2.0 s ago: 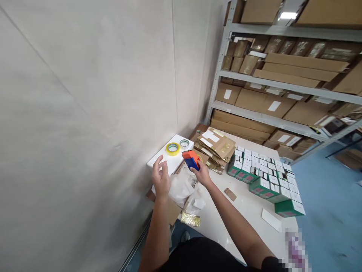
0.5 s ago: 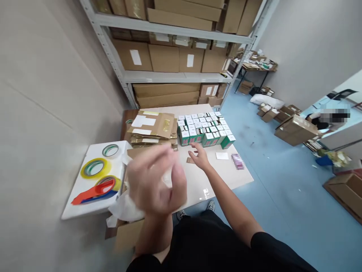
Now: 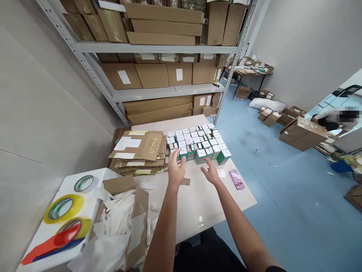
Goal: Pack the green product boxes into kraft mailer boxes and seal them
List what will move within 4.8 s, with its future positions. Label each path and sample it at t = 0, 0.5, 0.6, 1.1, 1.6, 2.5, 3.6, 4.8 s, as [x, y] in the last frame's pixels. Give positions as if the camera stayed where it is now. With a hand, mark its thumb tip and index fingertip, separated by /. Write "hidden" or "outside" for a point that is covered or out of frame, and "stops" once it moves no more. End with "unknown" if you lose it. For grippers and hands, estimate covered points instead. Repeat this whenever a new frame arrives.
green and white product box: [201, 156] [201, 156] [200, 155] [197, 159] [194, 173] [195, 194] stops
left hand: [184, 157]/[182, 149] [202, 156]/[202, 152] [201, 158]/[201, 153] [198, 161]/[198, 155] [192, 177]/[192, 171] [191, 199]/[190, 187] [193, 205]/[191, 191] [189, 192]/[189, 192]
right hand: [202, 167]/[203, 158] [209, 157]/[208, 149] [208, 158]/[207, 150] [203, 161]/[200, 156] [200, 174]/[196, 169] [196, 195]/[200, 194] [195, 192]/[196, 186] [194, 199]/[192, 192]

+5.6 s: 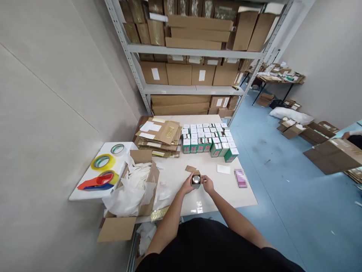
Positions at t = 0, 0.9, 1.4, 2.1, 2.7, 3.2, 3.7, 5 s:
cream tumbler with metal rim: [196, 180] [197, 174] [202, 160] [199, 158] [198, 156] [195, 158] [195, 158] [196, 170]
right hand: [202, 181]/[200, 180] [197, 177]/[200, 171] [202, 156]/[203, 146] [201, 172]/[202, 145] [196, 172]/[206, 145] [195, 172]/[205, 146] [192, 173]/[203, 148] [203, 182]/[201, 174]

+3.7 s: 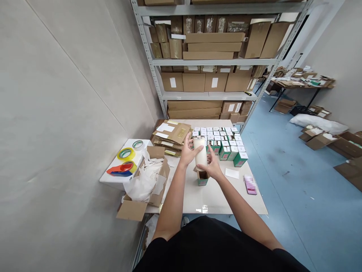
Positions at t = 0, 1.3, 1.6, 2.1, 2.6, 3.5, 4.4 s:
cream tumbler with metal rim: [200, 153] [203, 167] [203, 170] [202, 174] hidden hidden hidden
left hand: [202, 146]/[189, 132] [204, 165]/[200, 159] [204, 172]/[201, 166] [197, 173]/[197, 171] [202, 176]/[199, 170] [200, 179]/[202, 174] [201, 179]/[202, 175]
right hand: [197, 165]/[209, 145] [209, 180]/[207, 173] [209, 181]/[207, 175] [208, 182]/[207, 175] [206, 185]/[203, 175] [207, 186]/[205, 177] [205, 188]/[204, 176]

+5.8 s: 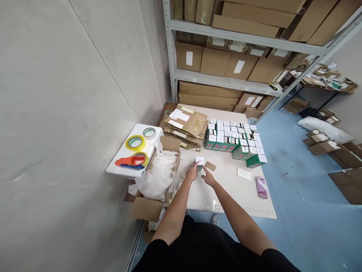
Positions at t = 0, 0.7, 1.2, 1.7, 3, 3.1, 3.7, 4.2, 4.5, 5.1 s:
orange and blue tape dispenser: [132, 161] [132, 161] [132, 161] [132, 161] [213, 164] [219, 169] [246, 192] stops
left hand: [197, 173]/[199, 161] [206, 167]/[204, 159] [195, 182]/[189, 173] [146, 181]/[142, 176] [187, 163]/[182, 158] [197, 163]/[192, 158] [249, 173]/[245, 168] [255, 174]/[252, 170] stops
right hand: [202, 176]/[202, 165] [220, 178]/[218, 167] [208, 184]/[203, 174] [160, 177]/[154, 169] [214, 172]/[214, 170] [219, 176]/[219, 174] [250, 195]/[249, 194] [263, 188]/[263, 184] [264, 191]/[263, 184] [266, 188]/[265, 180]

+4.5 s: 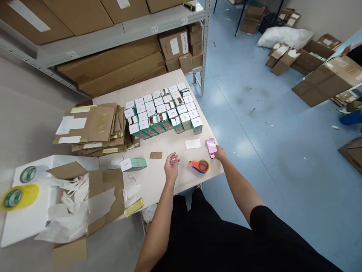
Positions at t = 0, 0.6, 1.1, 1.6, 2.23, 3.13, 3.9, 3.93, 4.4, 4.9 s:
kraft mailer box with white labels: [86, 125] [86, 125] [86, 125] [86, 125] [92, 127] [87, 127] [120, 130] [124, 132] [152, 158] [160, 170]
left hand: [177, 158]/[175, 153] [177, 158]/[175, 154] [141, 169]/[137, 164] [68, 188]/[62, 182] unknown
right hand: [216, 154]/[216, 146] [215, 151]/[214, 143] [175, 153]/[171, 144] [123, 164]/[114, 156] [94, 153]/[88, 141] [95, 149]/[96, 141] [139, 132]/[147, 121] [143, 135]/[152, 124] [175, 162]/[176, 153] [176, 172]/[175, 158]

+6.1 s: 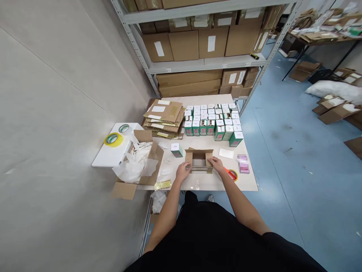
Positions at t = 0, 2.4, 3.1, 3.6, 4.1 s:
orange and blue tape dispenser: [231, 175] [228, 173] [232, 162] [214, 163] [213, 163]
kraft mailer box with white labels: [199, 160] [192, 164] [199, 166] [204, 167] [203, 167]
left hand: [190, 167]/[191, 165] [185, 161]/[181, 160] unknown
right hand: [209, 159]/[208, 160] [224, 177]/[225, 174] [230, 167]/[231, 165] [212, 169]/[213, 166] [212, 169]/[212, 166]

